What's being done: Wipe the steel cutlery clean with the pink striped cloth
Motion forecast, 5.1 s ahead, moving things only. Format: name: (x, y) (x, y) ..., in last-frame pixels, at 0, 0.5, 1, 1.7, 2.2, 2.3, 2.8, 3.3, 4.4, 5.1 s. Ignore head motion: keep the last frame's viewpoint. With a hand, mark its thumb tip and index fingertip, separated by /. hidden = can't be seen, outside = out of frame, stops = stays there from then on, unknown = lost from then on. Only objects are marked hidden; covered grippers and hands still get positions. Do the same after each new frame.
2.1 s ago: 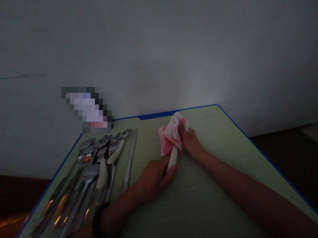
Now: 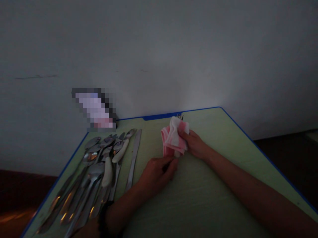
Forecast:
pink and white striped cloth: (174, 136) (174, 157) (191, 171) (207, 158) (205, 166) (206, 165) (172, 129) (160, 111) (158, 128) (155, 124)
steel fork with white handle: (178, 136) (167, 148) (178, 162) (186, 156) (186, 158) (185, 157) (154, 107) (149, 100) (153, 117) (145, 119)
left hand: (177, 163)/(173, 175) (160, 149)/(165, 157) (172, 159)/(171, 174) (172, 157)/(171, 171) (175, 165)/(173, 173) (171, 163)/(171, 172) (143, 95)/(144, 93) (120, 99)/(130, 117) (136, 124)/(140, 112) (134, 123)/(139, 131)
right hand: (179, 130)/(175, 135) (169, 150)/(173, 154) (183, 169)/(186, 171) (205, 159)/(201, 160) (198, 167)/(200, 164) (196, 164)/(199, 162) (162, 121)/(167, 126) (161, 112)/(158, 110) (152, 128)/(156, 125) (146, 120)/(151, 117)

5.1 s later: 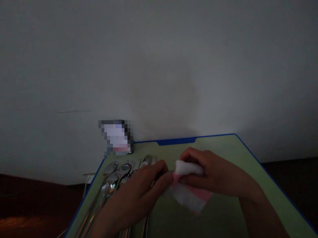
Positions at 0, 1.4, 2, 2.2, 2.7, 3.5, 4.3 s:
pink and white striped cloth: (190, 186) (187, 173) (185, 180) (189, 188) (185, 181) (182, 182) (174, 179)
steel fork with white handle: (176, 173) (177, 162) (174, 170) (174, 169) (167, 159) (169, 165) (163, 163)
left hand: (167, 179)/(168, 182) (171, 164)/(170, 177) (175, 169)/(170, 183) (174, 170)/(168, 182) (149, 158)/(149, 154) (157, 167)/(159, 155) (150, 162)/(150, 148)
right hand: (182, 183)/(182, 170) (190, 166)/(178, 156) (176, 179)/(183, 177) (176, 177)/(183, 179) (176, 172)/(178, 169) (171, 177)/(173, 172) (165, 174)/(163, 163)

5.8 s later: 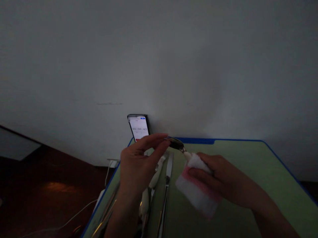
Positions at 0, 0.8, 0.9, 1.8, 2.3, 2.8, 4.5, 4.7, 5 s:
pink and white striped cloth: (198, 185) outside outside hidden outside outside (268, 179) (254, 178) (236, 178)
steel fork with white handle: (187, 155) (236, 194) (239, 210) outside (249, 224) (259, 235) (215, 189) (222, 189) (231, 213)
left hand: (168, 144)/(165, 137) (218, 206)/(220, 176) (221, 214)/(221, 178) outside/(250, 226) outside/(208, 192) outside/(243, 213) (224, 210)/(222, 208) (231, 210)/(223, 215) (248, 230)/outside
right hand: (189, 171)/(193, 175) (251, 225)/(240, 202) outside/(242, 214) unknown

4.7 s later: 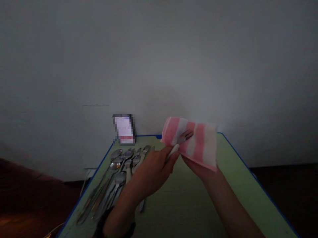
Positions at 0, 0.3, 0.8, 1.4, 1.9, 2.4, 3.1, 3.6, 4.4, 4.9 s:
pink and white striped cloth: (192, 140) (183, 141) (188, 162) (191, 153) (187, 181) (189, 178) (202, 179) (197, 175) (187, 165) (190, 179)
steel fork with white handle: (175, 147) (178, 157) (175, 164) (176, 160) (169, 177) (169, 174) (175, 166) (171, 165) (164, 169) (170, 168)
left hand: (177, 155)/(177, 163) (184, 161)/(183, 172) (177, 171)/(172, 178) (178, 167)/(169, 179) (167, 182)/(159, 192) (169, 178)/(161, 186) (172, 169)/(168, 172) (170, 169)/(164, 173) (163, 172)/(155, 180) (169, 172)/(160, 179)

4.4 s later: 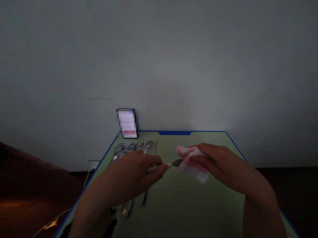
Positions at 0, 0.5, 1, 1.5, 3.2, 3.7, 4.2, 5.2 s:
pink and white striped cloth: (192, 163) (194, 177) (186, 145) (195, 170) (190, 155) (202, 151) (200, 148) (193, 148)
steel fork with white handle: (167, 165) (174, 165) (169, 153) (175, 160) (172, 154) hidden hidden (178, 140)
left hand: (166, 168)/(158, 175) (173, 169)/(163, 175) (171, 159)/(169, 166) (175, 166)/(164, 172) (169, 162)/(166, 165) unknown
right hand: (195, 159)/(186, 157) (185, 167)/(185, 170) (197, 136)/(189, 138) (187, 158)/(184, 157) (190, 147)/(186, 144) (203, 141)/(201, 140) (201, 142)/(196, 136) (195, 135)/(191, 133)

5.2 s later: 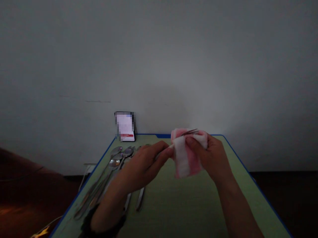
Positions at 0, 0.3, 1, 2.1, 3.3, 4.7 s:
pink and white striped cloth: (188, 152) (188, 152) (173, 174) (191, 186) (203, 189) (183, 183)
steel fork with white handle: (173, 144) (179, 149) (171, 150) (178, 163) (184, 166) (175, 157)
left hand: (171, 152)/(168, 160) (174, 158)/(170, 167) (167, 151)/(161, 157) (176, 167)/(168, 177) (169, 162)/(162, 170) (172, 161)/(173, 155)
right hand: (189, 139)/(186, 137) (189, 139)/(186, 141) (166, 159)/(167, 162) (175, 174)/(180, 174) (188, 176)/(191, 178) (171, 174)/(172, 171)

